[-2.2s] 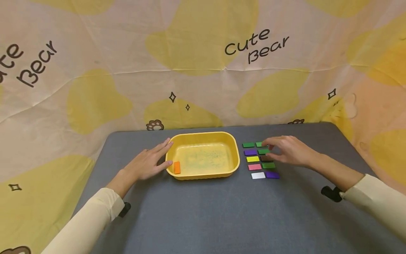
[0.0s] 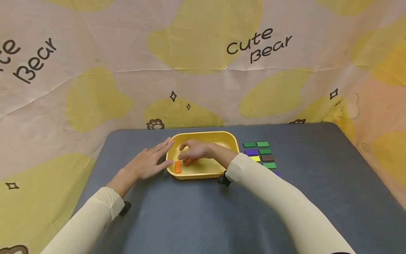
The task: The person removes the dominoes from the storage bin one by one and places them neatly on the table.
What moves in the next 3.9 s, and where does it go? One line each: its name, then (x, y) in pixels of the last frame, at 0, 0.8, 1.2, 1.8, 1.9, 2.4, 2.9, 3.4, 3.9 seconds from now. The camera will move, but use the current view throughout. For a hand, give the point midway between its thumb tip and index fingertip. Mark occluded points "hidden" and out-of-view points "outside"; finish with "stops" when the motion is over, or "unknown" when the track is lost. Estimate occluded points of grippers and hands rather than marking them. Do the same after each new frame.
orange domino: (178, 167) (175, 169) (174, 170) (177, 166) (178, 164) (186, 157) (197, 154) (208, 156) (224, 156)
right hand: (176, 155) (169, 160) (168, 159) (173, 160) (174, 159) (181, 153) (193, 150) (209, 152) (227, 153)

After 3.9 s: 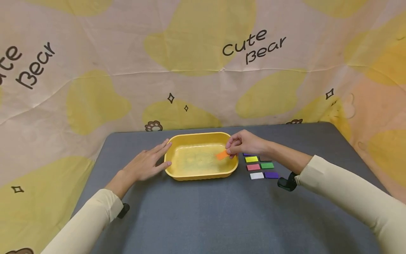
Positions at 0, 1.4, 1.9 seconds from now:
orange domino: (222, 155) (257, 183) (258, 184)
right hand: (225, 153) (260, 183) (260, 184)

